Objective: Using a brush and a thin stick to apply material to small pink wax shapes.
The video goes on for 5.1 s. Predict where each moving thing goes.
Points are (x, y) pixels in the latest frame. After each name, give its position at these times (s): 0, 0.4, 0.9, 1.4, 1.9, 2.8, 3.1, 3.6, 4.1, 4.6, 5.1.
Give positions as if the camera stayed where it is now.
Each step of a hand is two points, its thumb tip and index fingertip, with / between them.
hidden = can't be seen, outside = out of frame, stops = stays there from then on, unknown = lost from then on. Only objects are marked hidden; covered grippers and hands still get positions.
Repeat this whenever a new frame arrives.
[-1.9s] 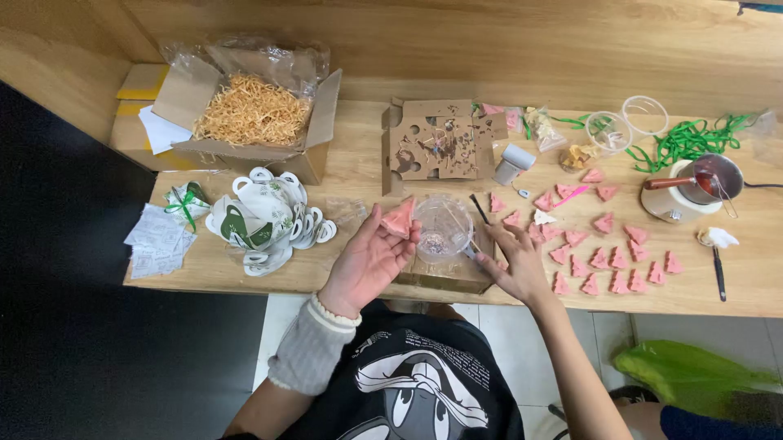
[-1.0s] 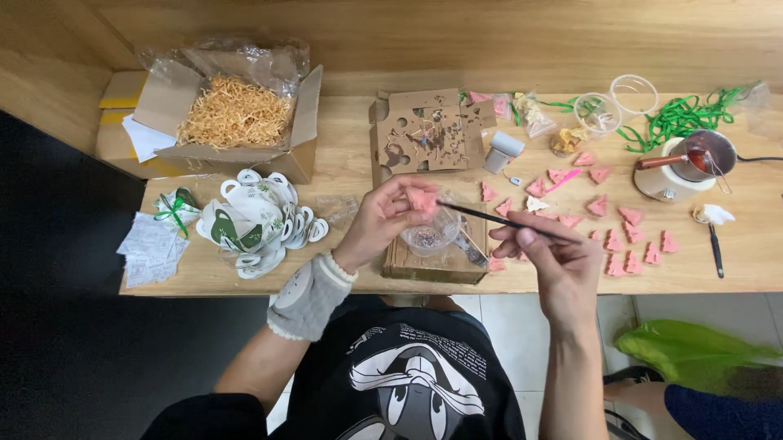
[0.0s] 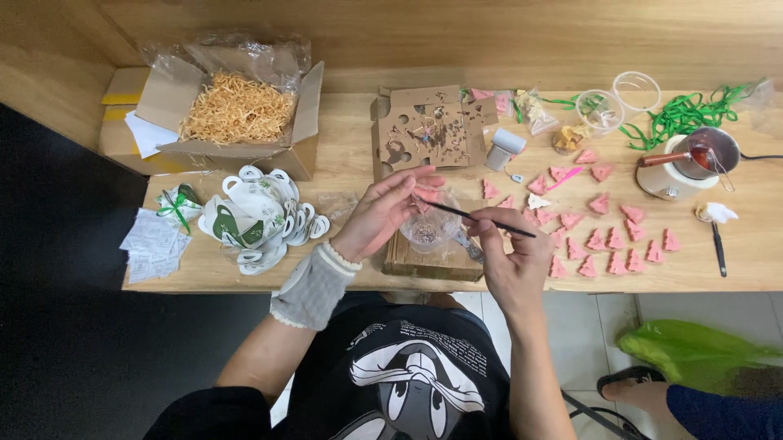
pink wax tree: (423, 198) (425, 195) (420, 197) (424, 196) (423, 198) (431, 206) (427, 209) (431, 216) (413, 200) (418, 197) (423, 197)
clear plastic tree mold: (423, 198) (425, 195) (420, 197) (424, 196) (423, 198) (431, 206) (427, 209) (431, 216) (413, 200) (418, 197) (423, 197)
black brush: (477, 219) (469, 214) (476, 220) (470, 223) (478, 221) (532, 225) (475, 217) (472, 214) (534, 205) (460, 229) (476, 226)
left hand: (408, 181)/(432, 170) (407, 178)/(430, 171) (408, 181)/(429, 172) (418, 184)/(433, 168) (418, 195)/(437, 175) (434, 236)/(444, 176) (431, 240)/(441, 181) (437, 245)/(444, 175) (392, 181)/(423, 176) (402, 178)/(433, 174) (411, 182)/(436, 179)
right hand: (485, 220)/(476, 216) (476, 221)/(470, 215) (485, 224)/(480, 217) (477, 228)/(472, 222) (486, 222)/(482, 220) (557, 224)/(541, 223) (502, 209)/(488, 211) (493, 202)/(483, 207) (556, 218)/(546, 206) (469, 234)/(465, 232) (480, 223)/(479, 226)

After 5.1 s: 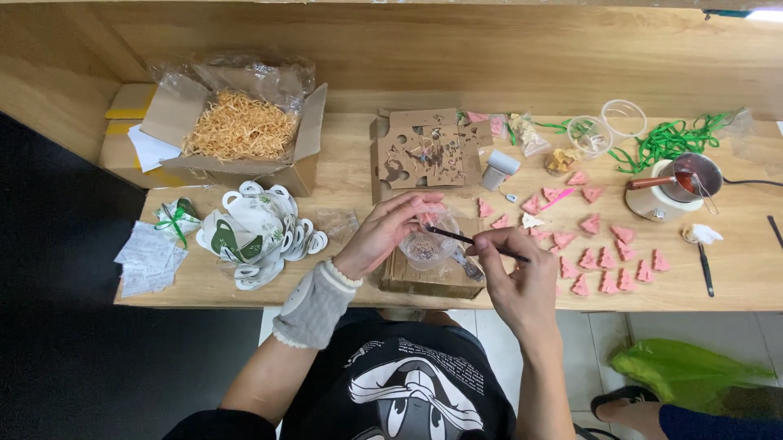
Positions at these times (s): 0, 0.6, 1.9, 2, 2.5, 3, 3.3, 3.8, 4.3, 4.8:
pink wax tree: (425, 215) (418, 212) (416, 233) (419, 239) (432, 241) (426, 237) (429, 236) (418, 232) stops
clear plastic tree mold: (425, 215) (418, 212) (416, 233) (419, 239) (432, 241) (426, 237) (429, 236) (418, 232) stops
left hand: (414, 200)/(438, 198) (414, 203)/(438, 199) (388, 214)/(420, 217) (395, 219)/(427, 222) (432, 248)/(437, 225) (424, 237)/(425, 218) (415, 223)/(420, 208) (409, 221)/(404, 197) (413, 227)/(426, 209) (401, 224)/(416, 206)
right hand: (481, 240)/(480, 243) (509, 234)/(497, 245) (479, 260)/(477, 246) (483, 247)/(484, 236) (444, 237)/(441, 231) (443, 235)/(449, 217) (440, 239)/(442, 218) (423, 244)/(430, 229) (426, 240)/(429, 235) (440, 233)/(442, 231)

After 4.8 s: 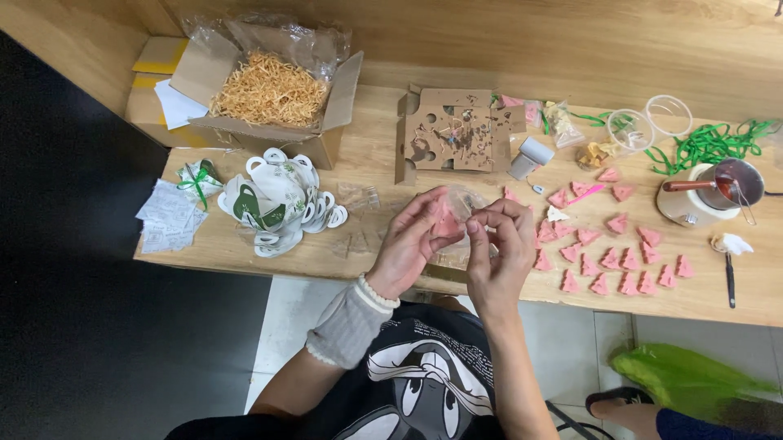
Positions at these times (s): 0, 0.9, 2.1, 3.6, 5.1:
pink wax tree: (445, 220) (451, 222) (454, 216) (402, 216) (437, 210)
clear plastic tree mold: (445, 220) (451, 222) (454, 216) (402, 216) (437, 210)
left hand: (430, 206)/(446, 189) (435, 205)/(455, 189) (453, 223)/(455, 207) (386, 208)/(406, 195) (426, 205)/(439, 198)
right hand: (472, 220)/(475, 218) (469, 224)/(467, 220) (464, 228)/(464, 218) (498, 233)/(504, 233) (491, 272)/(491, 241)

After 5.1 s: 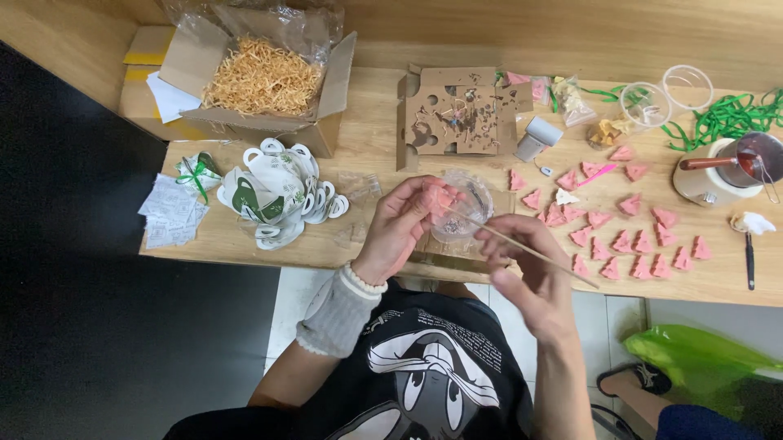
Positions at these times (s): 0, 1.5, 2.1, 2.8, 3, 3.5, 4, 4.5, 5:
pink wax tree: (439, 199) (439, 168) (428, 172) (440, 188) (441, 187) (428, 189) (440, 187) (558, 167) (629, 159)
clear plastic tree mold: (439, 199) (439, 167) (428, 172) (440, 187) (441, 187) (428, 189) (440, 187) (555, 167) (624, 155)
thin wooden stick: (526, 248) (464, 208) (460, 204) (473, 198) (458, 195) (459, 195) (473, 196) (591, 194) (687, 189)
left hand: (427, 194)/(442, 186) (434, 166)/(450, 157) (415, 157)/(432, 149) (428, 162)/(448, 170) (439, 160)/(448, 176) (424, 156)/(435, 177) (439, 152)/(447, 175) (574, 136)/(570, 166) (702, 141)/(668, 169)
right hand: (495, 263)/(495, 230) (480, 227)/(476, 225) (481, 229)/(480, 228) (504, 236)/(505, 229) (479, 227)/(484, 223) (489, 203)/(482, 197) (494, 204)/(491, 201) (609, 209)/(604, 203) (688, 202)/(678, 202)

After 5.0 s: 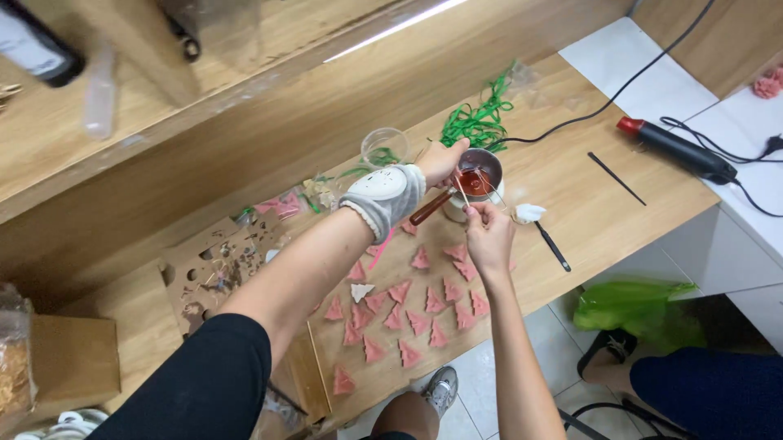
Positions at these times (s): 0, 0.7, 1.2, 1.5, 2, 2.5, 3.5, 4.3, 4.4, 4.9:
pink wax tree: (381, 209) (477, 141) (468, 133) (472, 133) (469, 154) stops
clear plastic tree mold: (391, 198) (469, 138) (463, 139) (468, 138) (475, 146) (473, 149) (466, 143) (477, 145) (477, 146) (468, 140)
thin wooden stick: (464, 196) (485, 176) (480, 161) (486, 152) (493, 157) (498, 161) (505, 168) (492, 161) (492, 161) (492, 186)
left hand: (465, 139)/(458, 173) (468, 116)/(461, 141) (462, 119)/(474, 133) (471, 121)/(479, 131) (484, 138)/(488, 142) (480, 139)/(483, 141) (465, 123)/(473, 131) (481, 133)/(485, 140) (482, 135)/(485, 142) (471, 129)/(472, 135)
right hand: (469, 207)/(465, 208) (488, 193)/(481, 196) (488, 174)/(487, 175) (494, 163)/(491, 161) (503, 166)/(500, 164) (502, 175)/(501, 174) (513, 187)/(514, 181) (504, 174)/(500, 166) (505, 173)/(501, 166) (505, 197)/(504, 196)

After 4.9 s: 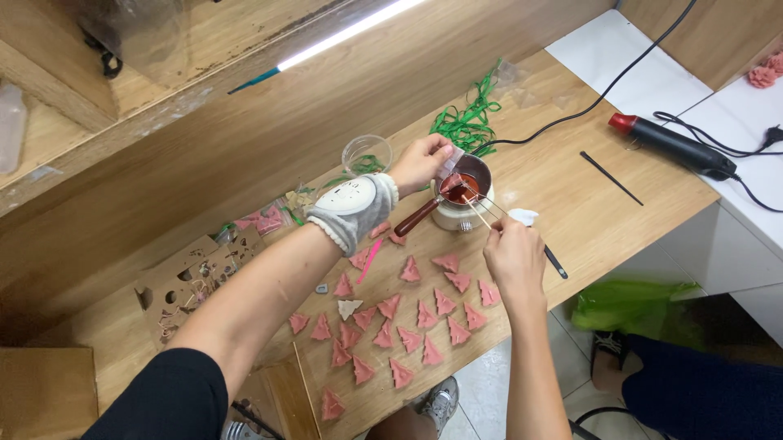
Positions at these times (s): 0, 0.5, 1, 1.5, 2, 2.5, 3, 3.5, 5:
clear plastic tree mold: (449, 160) (417, 161) (413, 193) (364, 236) (16, 396) outside (205, 422) hidden hidden
thin wooden stick: (481, 215) (484, 220) (482, 224) (417, 255) (370, 326) (344, 363) (325, 407) (313, 403) (342, 371)
left hand: (451, 148)/(453, 154) (416, 144)/(421, 154) (422, 165)/(425, 178) (374, 203)/(383, 225) (39, 411)/(32, 355) outside/(179, 439) outside/(208, 409) (190, 410)/(182, 411) outside
right hand: (496, 226)/(495, 223) (500, 237)/(500, 232) (498, 243)/(499, 236) (441, 292)/(439, 275) (383, 370)/(370, 350) (357, 405)/(354, 382) outside/(341, 427) (323, 414)/(318, 391) (361, 399)/(355, 371)

